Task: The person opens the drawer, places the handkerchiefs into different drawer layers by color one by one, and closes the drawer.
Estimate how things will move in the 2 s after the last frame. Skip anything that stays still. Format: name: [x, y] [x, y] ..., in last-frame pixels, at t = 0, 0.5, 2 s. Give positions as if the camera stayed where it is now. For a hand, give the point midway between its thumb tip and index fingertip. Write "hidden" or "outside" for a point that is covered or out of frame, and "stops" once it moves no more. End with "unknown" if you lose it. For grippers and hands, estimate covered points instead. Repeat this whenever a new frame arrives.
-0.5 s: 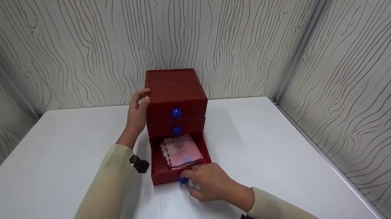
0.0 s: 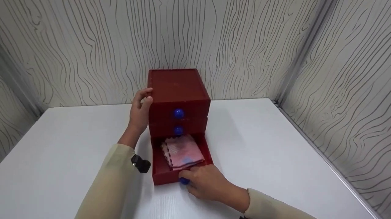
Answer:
red drawer with blue knob: [182, 164] [182, 162] [179, 144]
right hand: [189, 188] [189, 186] [182, 155]

